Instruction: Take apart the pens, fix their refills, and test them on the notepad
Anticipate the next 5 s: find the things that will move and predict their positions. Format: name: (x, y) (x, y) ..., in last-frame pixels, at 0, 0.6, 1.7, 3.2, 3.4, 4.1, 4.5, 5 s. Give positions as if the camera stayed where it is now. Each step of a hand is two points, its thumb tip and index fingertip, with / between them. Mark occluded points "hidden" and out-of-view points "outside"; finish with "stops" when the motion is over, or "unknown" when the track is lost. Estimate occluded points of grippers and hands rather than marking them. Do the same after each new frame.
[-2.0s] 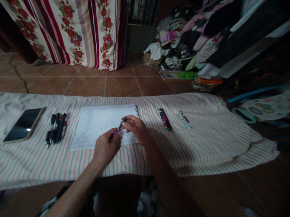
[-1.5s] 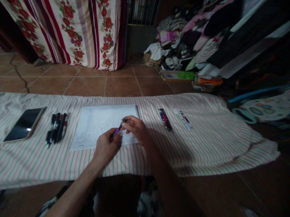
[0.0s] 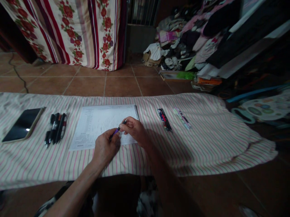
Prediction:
purple pen with black grip: (116, 131) (118, 130) (111, 131) stops
left hand: (119, 133)/(121, 132) (119, 132)/(120, 127) (112, 133)/(116, 132) (112, 132)/(114, 129) (111, 131)/(115, 128) (111, 133)/(113, 130) (111, 132)/(113, 130) (112, 131)/(112, 128)
right hand: (119, 126)/(122, 125) (119, 124)/(124, 125) (113, 124)/(118, 129) (110, 124)/(116, 128) (112, 123)/(109, 122) (111, 124)/(115, 126) (112, 123)/(118, 127) (111, 124)/(118, 130)

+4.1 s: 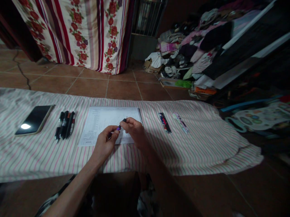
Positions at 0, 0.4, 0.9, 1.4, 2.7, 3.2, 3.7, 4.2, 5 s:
right hand: (121, 123)/(123, 125) (121, 122)/(125, 127) (119, 123)/(125, 129) (121, 123)/(117, 120) (122, 124)/(118, 121) (120, 123)/(121, 125) (122, 124)/(118, 120) (121, 124)/(122, 126) (120, 123)/(119, 125)

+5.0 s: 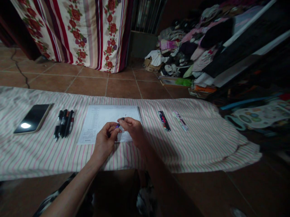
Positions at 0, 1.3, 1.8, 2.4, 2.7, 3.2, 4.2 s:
purple pen with black grip: (117, 127) (116, 125) (114, 126) (116, 125) (119, 125) (123, 126) (122, 126)
small metal pen tip: hidden (131, 119) (133, 119) (133, 112) (133, 113) (130, 115) (127, 118)
left hand: (121, 129)/(118, 126) (118, 128)/(118, 128) (116, 127)/(116, 128) (118, 127)/(117, 128) (122, 127)/(120, 128) (127, 128)/(123, 128) (125, 128)/(123, 128)
right hand: (119, 121)/(118, 124) (134, 118)/(130, 116) (130, 119)/(129, 118) (134, 116)/(132, 112) (132, 114)/(133, 112) (132, 115)/(132, 113) (128, 118)/(127, 116)

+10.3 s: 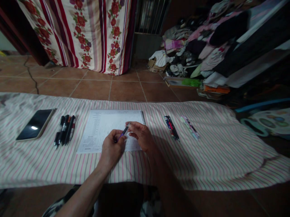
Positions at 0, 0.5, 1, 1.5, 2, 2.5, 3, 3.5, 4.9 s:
small metal pen tip: (128, 125) (131, 123) (131, 120) (131, 120) (134, 123) (132, 125) (133, 122) (132, 123) (132, 125)
left hand: (126, 136)/(124, 135) (127, 136)/(126, 136) (128, 135)/(126, 136) (128, 135)/(128, 137) (129, 138)/(130, 138) (125, 138)/(126, 138) (127, 138)/(127, 138) (125, 138)/(126, 138) (123, 138)/(123, 136)
right hand: (129, 125)/(126, 124) (132, 122)/(130, 123) (129, 125)/(127, 121) (128, 124)/(129, 122) (134, 123)/(130, 119) (132, 124)/(129, 124) stops

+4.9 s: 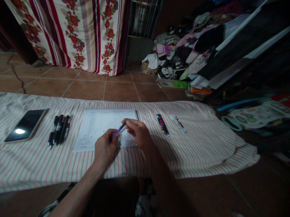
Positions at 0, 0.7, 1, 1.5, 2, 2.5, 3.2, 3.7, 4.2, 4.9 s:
purple pen with black grip: (118, 131) (121, 132) (120, 132) (118, 132) (118, 131) (121, 129) (123, 128) (124, 127) (122, 125) (123, 128)
small metal pen tip: (126, 122) (128, 122) (128, 122) (127, 123) (127, 120) (129, 118) (131, 116) (131, 116) (129, 115) (131, 118)
left hand: (118, 134)/(119, 133) (122, 135)/(122, 137) (121, 135)/(122, 136) (118, 134)/(120, 133) (120, 133)/(121, 133) (121, 132)/(123, 135) (122, 136)/(122, 140) (123, 135)/(123, 136) (120, 133)/(121, 133) (121, 135)/(121, 137)
right hand: (126, 121)/(124, 120) (127, 122)/(123, 122) (127, 121)/(124, 121) (127, 121)/(125, 122) (127, 121)/(124, 119) (125, 122)/(123, 120) (128, 120)/(126, 120) (128, 120)/(130, 115) (128, 121)/(128, 114) (133, 116)/(129, 116)

